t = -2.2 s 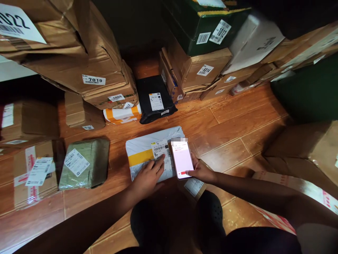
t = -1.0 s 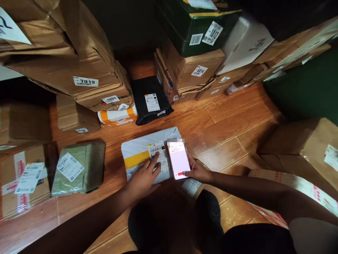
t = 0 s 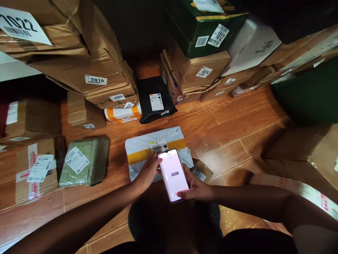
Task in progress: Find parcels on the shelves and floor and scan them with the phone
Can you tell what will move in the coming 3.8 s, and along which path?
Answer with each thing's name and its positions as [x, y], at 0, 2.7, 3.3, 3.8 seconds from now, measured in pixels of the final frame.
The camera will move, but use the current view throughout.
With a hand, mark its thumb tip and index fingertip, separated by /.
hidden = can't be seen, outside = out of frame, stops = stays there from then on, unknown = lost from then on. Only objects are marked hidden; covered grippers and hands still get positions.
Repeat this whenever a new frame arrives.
smartphone: [173, 176] [235, 156] [211, 164] [206, 163]
small flat brown cardboard box with white and blue label: [200, 174] [222, 205] [140, 158] hidden
left hand: [163, 158]/[166, 155] [191, 248]/[187, 179] [146, 177]/[120, 159] unknown
right hand: [180, 197]/[174, 168] [239, 150]/[225, 151] [213, 156]/[203, 162] [201, 162]/[197, 163]

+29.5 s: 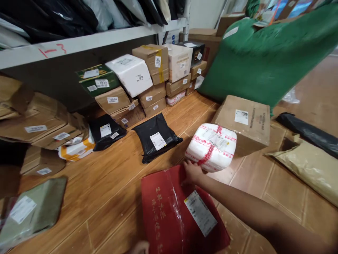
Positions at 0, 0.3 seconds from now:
right hand: [182, 184]/[181, 164] [185, 150]/[183, 147]

